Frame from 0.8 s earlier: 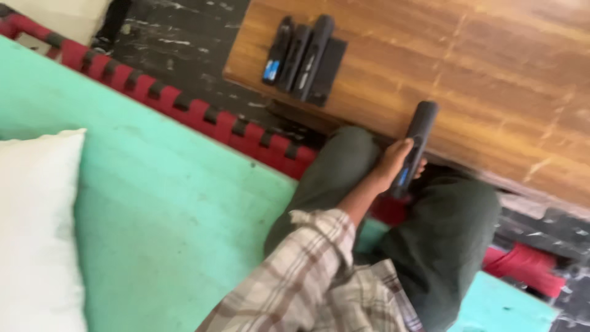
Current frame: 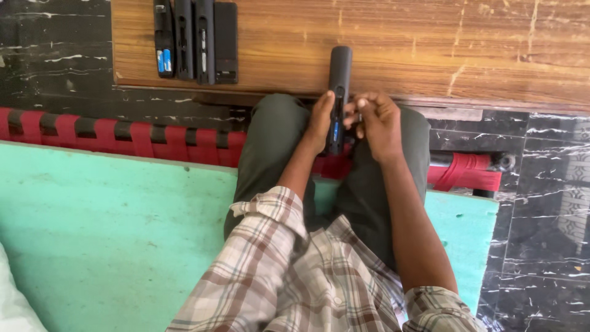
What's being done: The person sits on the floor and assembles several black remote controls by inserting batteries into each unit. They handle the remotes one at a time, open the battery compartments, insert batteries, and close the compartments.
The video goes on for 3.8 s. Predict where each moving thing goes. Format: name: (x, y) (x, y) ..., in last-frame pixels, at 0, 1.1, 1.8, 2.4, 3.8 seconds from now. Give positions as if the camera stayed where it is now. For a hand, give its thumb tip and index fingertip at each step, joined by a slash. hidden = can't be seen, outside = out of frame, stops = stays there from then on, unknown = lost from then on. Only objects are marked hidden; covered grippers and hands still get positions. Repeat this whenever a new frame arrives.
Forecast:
black remote control: (338, 100) (343, 101) (344, 103) (341, 105) (310, 65)
blue battery: (356, 105) (347, 104) (343, 114) (337, 118) (305, 72)
right hand: (360, 101)/(354, 98) (348, 107)/(354, 99) (345, 110)/(350, 104) (346, 111)/(348, 106) (306, 86)/(311, 77)

